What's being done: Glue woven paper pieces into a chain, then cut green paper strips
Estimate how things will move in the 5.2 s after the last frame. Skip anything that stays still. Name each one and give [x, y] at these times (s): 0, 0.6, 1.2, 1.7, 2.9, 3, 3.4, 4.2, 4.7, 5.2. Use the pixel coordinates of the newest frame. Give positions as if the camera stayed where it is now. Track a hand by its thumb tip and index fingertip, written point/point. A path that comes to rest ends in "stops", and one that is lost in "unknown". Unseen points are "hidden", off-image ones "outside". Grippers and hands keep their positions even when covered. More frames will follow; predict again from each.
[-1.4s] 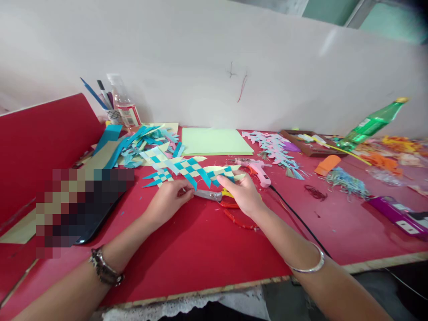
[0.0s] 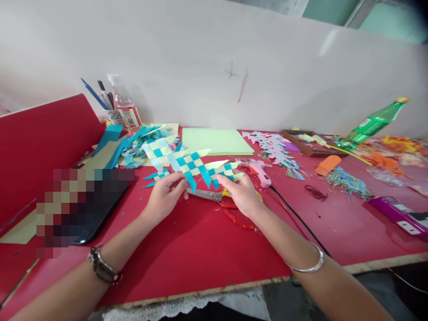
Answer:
blue and yellow woven paper chain: [191, 164] [181, 171] [187, 181] [185, 184] [193, 173] [194, 171] [200, 165] [227, 153] [243, 144] [212, 156]
left hand: [186, 181]/[189, 190] [190, 179]/[188, 187] [196, 188]/[194, 192] [200, 194]/[199, 191] [192, 177]/[192, 180] [184, 171]/[188, 176] [177, 169]/[177, 183] [184, 174]/[185, 175] [176, 170]/[173, 181] [173, 167]/[171, 178]
right hand: [216, 176]/[215, 176] [209, 186]/[207, 176] [209, 192]/[205, 191] [207, 194]/[207, 198] [209, 189]/[212, 193] [210, 187]/[213, 191] [212, 181]/[218, 185] [231, 165]/[233, 167] [243, 161]/[244, 162] [220, 175]/[222, 177]

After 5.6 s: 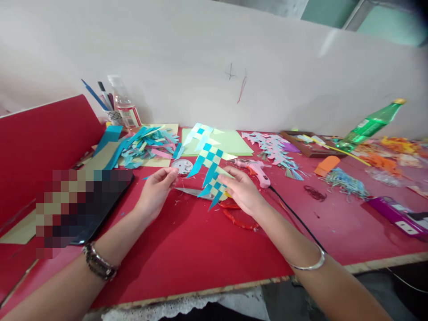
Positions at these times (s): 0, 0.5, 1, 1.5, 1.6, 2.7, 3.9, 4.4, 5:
blue and yellow woven paper chain: [210, 159] [208, 161] [207, 162] [198, 170] [194, 173] [204, 173] [209, 169] [208, 170] [207, 172]
left hand: [180, 171]/[178, 175] [182, 173]/[177, 178] [173, 165]/[170, 184] [202, 191]/[204, 186] [201, 188]/[198, 188] [203, 191]/[202, 188] [183, 172]/[177, 188] [185, 175]/[181, 178] [188, 178]/[183, 178]
right hand: [218, 177]/[219, 178] [217, 178]/[219, 180] [216, 178]/[216, 179] [210, 185]/[210, 187] [206, 189]/[207, 191] [207, 187]/[205, 191] [211, 182]/[214, 187] stops

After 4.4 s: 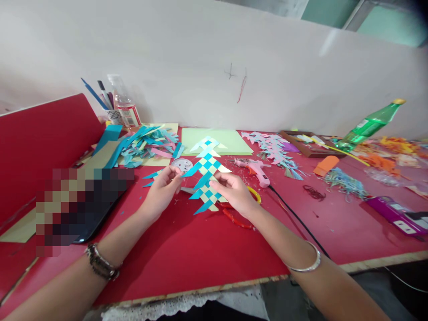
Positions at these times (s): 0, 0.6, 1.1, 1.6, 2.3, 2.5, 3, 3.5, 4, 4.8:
blue and yellow woven paper chain: [208, 169] [207, 171] [196, 177] [196, 175] [205, 169] [211, 165] [211, 165] [210, 166] [209, 166] [192, 177]
left hand: [185, 174]/[180, 178] [188, 177]/[183, 177] [203, 193]/[203, 187] [202, 188]/[198, 187] [191, 187]/[189, 186] [194, 180]/[185, 186] [184, 171]/[180, 184] [181, 170]/[174, 191] [183, 171]/[176, 190] [198, 184]/[190, 197]
right hand: [211, 182]/[213, 187] [210, 183]/[211, 188] [204, 190]/[203, 196] [205, 189]/[201, 193] [210, 181]/[207, 183] [214, 176]/[212, 179] [215, 176]/[213, 179] [214, 178]/[212, 181] [213, 178]/[211, 182] [240, 161]/[236, 161]

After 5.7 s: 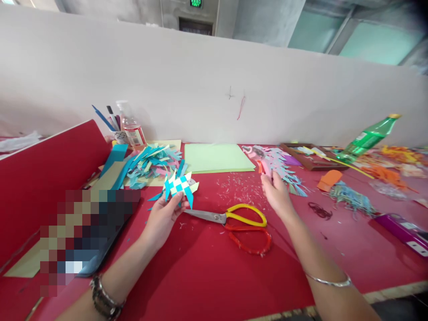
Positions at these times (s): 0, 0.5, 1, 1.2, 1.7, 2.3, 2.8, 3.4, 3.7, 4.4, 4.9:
pink hot glue gun: [263, 163] [225, 185] [239, 172] [239, 174] [235, 181] [232, 184] [232, 184] [231, 184] [231, 185] [230, 187] [235, 185]
right hand: [264, 176]/[262, 177] [235, 198]/[238, 187] [238, 190]/[240, 190] [234, 192]/[242, 190] [231, 197]/[239, 194] [231, 198]/[234, 193] [232, 199]/[235, 194] [232, 200]/[236, 196] [232, 200]/[238, 198] [232, 201]/[238, 199] [233, 199]/[237, 194]

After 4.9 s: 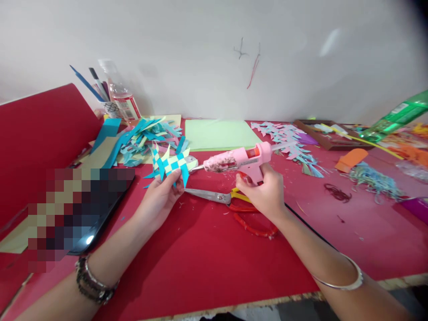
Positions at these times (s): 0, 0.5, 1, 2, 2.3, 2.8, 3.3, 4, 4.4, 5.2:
blue and yellow woven paper chain: [173, 164] [172, 164] [172, 166] [146, 151] [133, 144] [121, 144] [128, 147] [162, 158] [168, 161] [182, 168]
small blue and yellow woven paper piece: [151, 177] [151, 177] [151, 177] [151, 177] [151, 177] [159, 175] [164, 160] [203, 207] [223, 169] [213, 194]
pink hot glue gun: [242, 160] [238, 161] [239, 160] [272, 152] [275, 161] stops
left hand: [182, 170]/[180, 175] [183, 170]/[180, 175] [182, 170]/[179, 175] [152, 154]/[150, 160] [139, 150]/[137, 158] [130, 149]/[130, 158] [134, 150]/[135, 157] [170, 166]/[166, 172] [175, 169]/[173, 171] [189, 177]/[188, 178]
right hand: [239, 176]/[243, 172] [237, 177]/[240, 172] [239, 176]/[242, 172] [275, 155]/[282, 150] [198, 184]/[197, 181] [157, 184]/[163, 170] [169, 164]/[168, 148] [209, 210]/[197, 201] [223, 170]/[222, 162] [209, 186]/[212, 188]

